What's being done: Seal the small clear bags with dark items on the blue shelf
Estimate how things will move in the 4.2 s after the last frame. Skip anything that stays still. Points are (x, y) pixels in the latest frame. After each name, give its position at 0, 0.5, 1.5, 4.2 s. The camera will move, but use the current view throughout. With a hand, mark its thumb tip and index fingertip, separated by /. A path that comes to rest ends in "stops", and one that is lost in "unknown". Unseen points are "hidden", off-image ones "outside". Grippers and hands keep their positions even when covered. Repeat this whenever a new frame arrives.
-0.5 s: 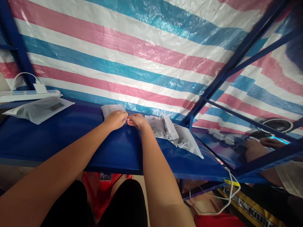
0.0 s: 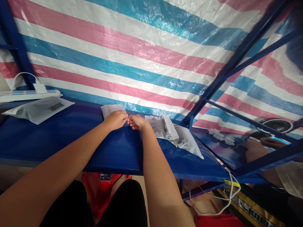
small clear bag with dark item: (114, 113) (113, 113) (119, 114) (124, 128)
left hand: (126, 119)/(125, 122) (126, 119)/(127, 123) (131, 122)/(132, 126) (127, 126)/(130, 127)
right hand: (128, 120)/(128, 121) (128, 119)/(129, 121) (130, 115)/(132, 119) (134, 117)/(134, 117)

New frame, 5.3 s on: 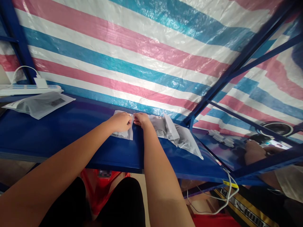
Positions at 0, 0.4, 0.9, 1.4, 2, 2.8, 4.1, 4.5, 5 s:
small clear bag with dark item: (123, 125) (122, 124) (121, 123) (90, 113) (75, 112) (51, 107) (60, 109) stops
small clear bag with dark item: (171, 129) (171, 129) (171, 129) (171, 129) (171, 129) (171, 129) (139, 124) stops
left hand: (130, 124)/(130, 126) (138, 135)/(130, 136) (139, 135)/(134, 135) (115, 114)/(107, 118) (101, 111)/(100, 109) (93, 107)/(91, 103) (124, 117)/(125, 116) (124, 118)/(125, 114) (123, 115)/(122, 113)

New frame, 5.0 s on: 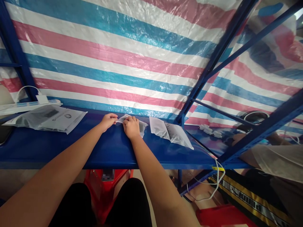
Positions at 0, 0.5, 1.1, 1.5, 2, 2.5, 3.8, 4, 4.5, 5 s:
small clear bag with dark item: (133, 125) (134, 125) (136, 125) (134, 124) (133, 123) (128, 120) (119, 116) stops
left hand: (119, 120)/(118, 118) (121, 119)/(117, 121) (124, 119)/(119, 123) (122, 118)/(117, 121) (121, 117)/(117, 122) (115, 118)/(115, 119) (105, 114)/(105, 116) (105, 114)/(105, 116) (103, 111)/(101, 112) (109, 113)/(107, 114)
right hand: (124, 123)/(123, 123) (123, 123)/(123, 124) (120, 123)/(120, 121) (122, 123)/(121, 122) (122, 123)/(122, 122) (123, 123)/(124, 123) (131, 124)/(133, 123) stops

